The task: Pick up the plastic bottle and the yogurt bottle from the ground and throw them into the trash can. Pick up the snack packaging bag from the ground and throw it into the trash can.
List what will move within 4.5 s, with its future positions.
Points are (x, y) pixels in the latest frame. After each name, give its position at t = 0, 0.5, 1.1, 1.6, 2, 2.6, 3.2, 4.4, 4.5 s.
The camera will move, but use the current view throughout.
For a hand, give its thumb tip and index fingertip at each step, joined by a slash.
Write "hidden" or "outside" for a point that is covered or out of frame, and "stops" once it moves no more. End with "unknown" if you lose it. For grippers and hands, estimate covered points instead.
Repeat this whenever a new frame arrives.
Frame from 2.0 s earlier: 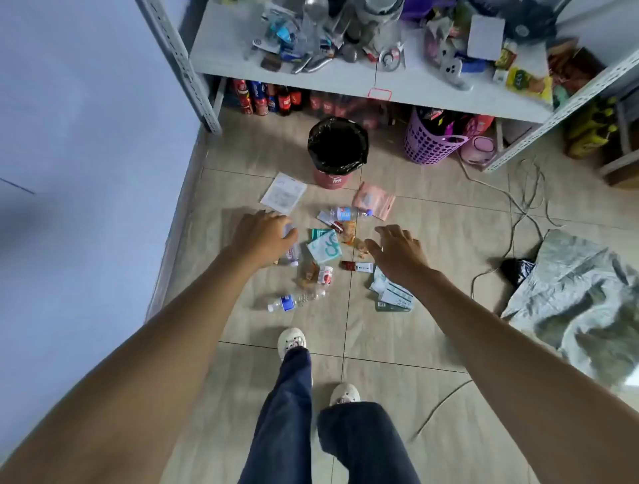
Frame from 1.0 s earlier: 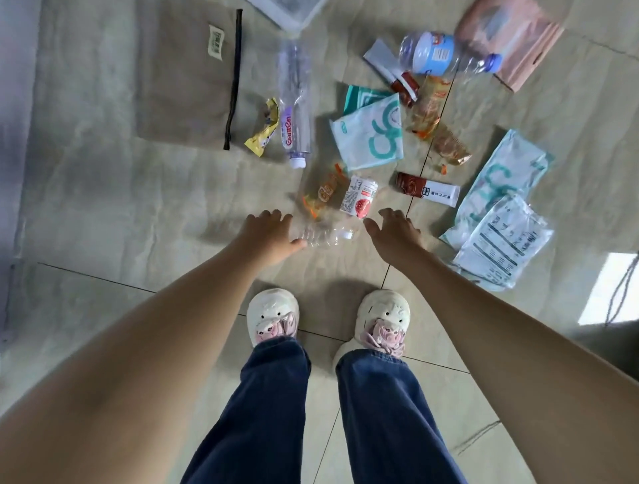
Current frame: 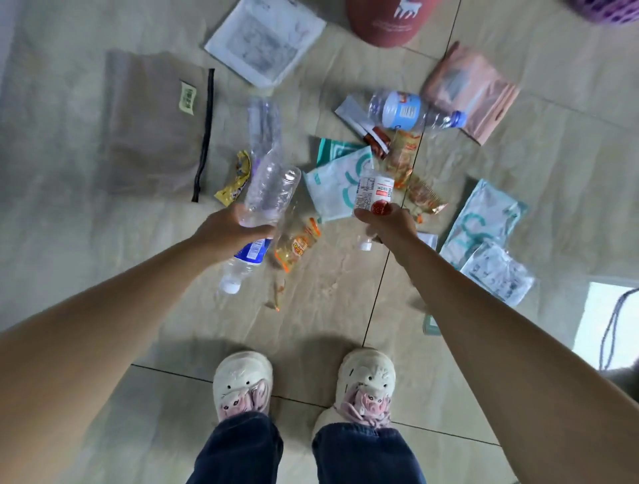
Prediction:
clear bottle with dark blue label: (260, 228) (259, 173) (290, 97) outside outside hidden hidden hidden hidden
small white and red yogurt bottle: (374, 195) (357, 181) (469, 56) outside hidden hidden hidden hidden hidden
small white and teal pouches: (337, 183) (337, 187) (408, 101) outside outside stops
clear Ganten bottle with white cap: (265, 135) (265, 135) (265, 135) (265, 135) (265, 135) (265, 135) (265, 135) (289, 170) (302, 174)
clear orange snack wrapper: (298, 245) (298, 245) (298, 245) (298, 245) (298, 245) (298, 245) (298, 245) (378, 251) (379, 251)
brown and white sachet: (427, 240) (427, 240) (427, 240) (427, 240) (427, 240) (427, 240) (427, 240) (400, 234) (399, 232)
left hand: (280, 232)/(258, 214) (274, 175)/(249, 167) (323, 58)/(277, 74) outside outside outside (260, 186)/(249, 169) (301, 193)/(275, 186) (310, 197)/(286, 186)
right hand: (353, 209)/(371, 209) (341, 199)/(379, 185) (428, 78)/(456, 97) outside outside outside (341, 196)/(350, 185) (397, 249)/(409, 247) (395, 246)/(413, 242)

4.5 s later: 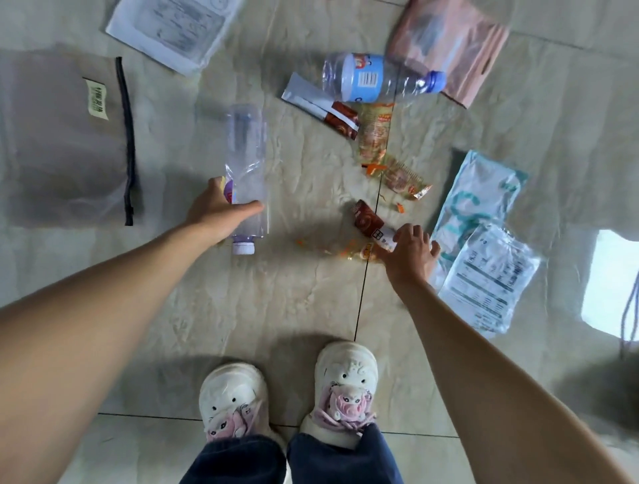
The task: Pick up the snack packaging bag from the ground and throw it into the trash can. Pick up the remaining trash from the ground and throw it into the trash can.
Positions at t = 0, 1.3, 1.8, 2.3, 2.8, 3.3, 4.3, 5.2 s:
clear Ganten bottle with white cap: (246, 178) (215, 112) (224, 111) (220, 112) (219, 91) outside outside outside
clear orange snack wrapper: (357, 251) (373, 217) (368, 181) (351, 166) (359, 178) outside outside outside
orange-brown snack wrapper: (374, 135) (385, 158) (388, 143) hidden hidden hidden outside outside
small crumpled brown snack wrapper: (402, 180) (381, 202) (373, 166) (355, 151) (367, 153) outside hidden hidden
brown and white sachet: (377, 228) (397, 197) (406, 175) (393, 141) (410, 163) outside outside outside
left hand: (262, 204)/(235, 191) (238, 126)/(211, 130) (244, 122)/(215, 123) (238, 124)/(213, 126) (243, 101)/(211, 107) unknown
right hand: (376, 244)/(397, 236) (391, 219)/(403, 213) (376, 180)/(386, 186) (372, 155)/(393, 154) (378, 161)/(393, 167) outside outside outside

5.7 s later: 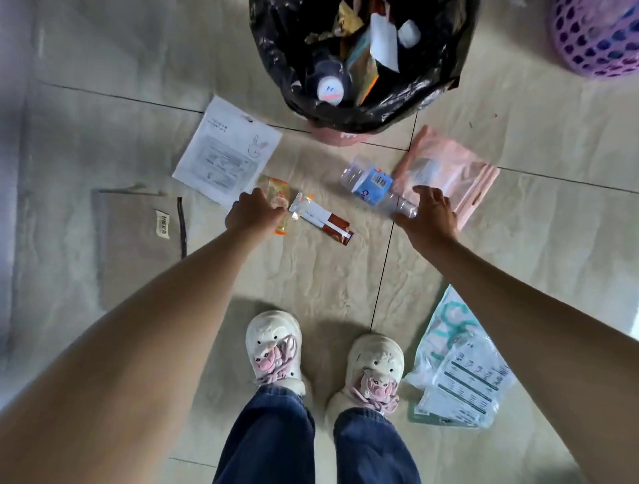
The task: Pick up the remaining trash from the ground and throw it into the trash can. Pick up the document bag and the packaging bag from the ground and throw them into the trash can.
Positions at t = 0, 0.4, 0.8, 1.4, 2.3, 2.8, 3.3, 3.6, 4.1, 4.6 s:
orange-brown snack wrapper: (278, 200) (288, 212) (318, 199) (332, 220) (330, 212) outside outside hidden hidden hidden
white and brown seamed sachet: (323, 219) (323, 219) (326, 223) (323, 222) (314, 218) (322, 167) hidden hidden hidden hidden
bottle with light blue label and blue cap: (379, 190) (369, 193) (424, 187) (450, 177) (409, 244) (501, 167) outside (366, 18) stops
pink plastic pouch: (447, 175) (447, 175) (449, 171) (437, 183) (394, 241) (456, 165) (352, 14) (329, 45) stops
left hand: (284, 202)/(260, 199) (291, 218)/(256, 202) (308, 212)/(298, 207) (313, 226)/(318, 204) (319, 230)/(306, 224) (366, 124)/(345, 109) outside outside/(274, 17) (225, 140)/(226, 175) (204, 299)/(201, 307)
right hand: (392, 212)/(414, 188) (366, 217)/(388, 186) (411, 205)/(439, 180) (423, 191)/(478, 147) (387, 249)/(420, 233) (480, 156)/(513, 139) outside outside (428, 154)/(443, 122) (420, 344)/(438, 330)

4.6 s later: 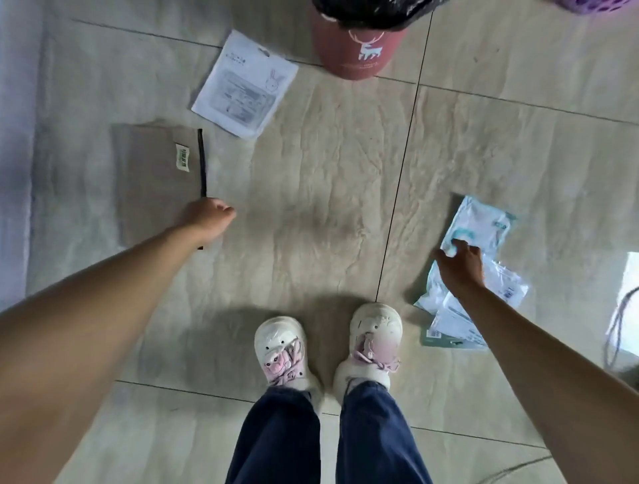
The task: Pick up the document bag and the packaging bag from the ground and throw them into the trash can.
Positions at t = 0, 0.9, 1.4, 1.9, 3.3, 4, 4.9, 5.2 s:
brown translucent zip document bag: (160, 185) (206, 201) (213, 207) (220, 213) (257, 90) (174, 24) outside outside
white pouch with rabbit print: (245, 84) (245, 84) (245, 84) (245, 84) (293, 74) hidden hidden hidden
bunch of teal and white printed packaging bags: (474, 274) (421, 256) (407, 259) (390, 259) (384, 164) (409, 119) outside outside
left hand: (232, 208)/(228, 221) (273, 227)/(259, 219) unknown
right hand: (436, 251)/(451, 242) (415, 264)/(419, 259) (427, 270)/(451, 269) (390, 264)/(406, 257) (378, 161)/(388, 168) (408, 115)/(417, 129) outside outside

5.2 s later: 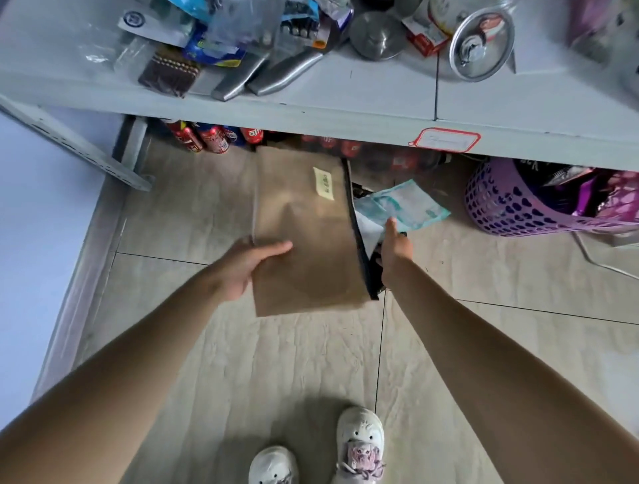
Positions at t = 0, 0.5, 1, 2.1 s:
brown translucent zip document bag: (310, 232) (337, 243) (334, 242) (331, 248)
bunch of teal and white printed packaging bags: (394, 212) (405, 212) (392, 209) (376, 217)
left hand: (292, 249)/(296, 248) (331, 259)/(323, 222) (331, 264)/(324, 234) (301, 217)/(296, 216)
right hand: (391, 218)/(375, 236) (352, 258)/(358, 231) (343, 257)/(349, 232) (390, 248)/(396, 229)

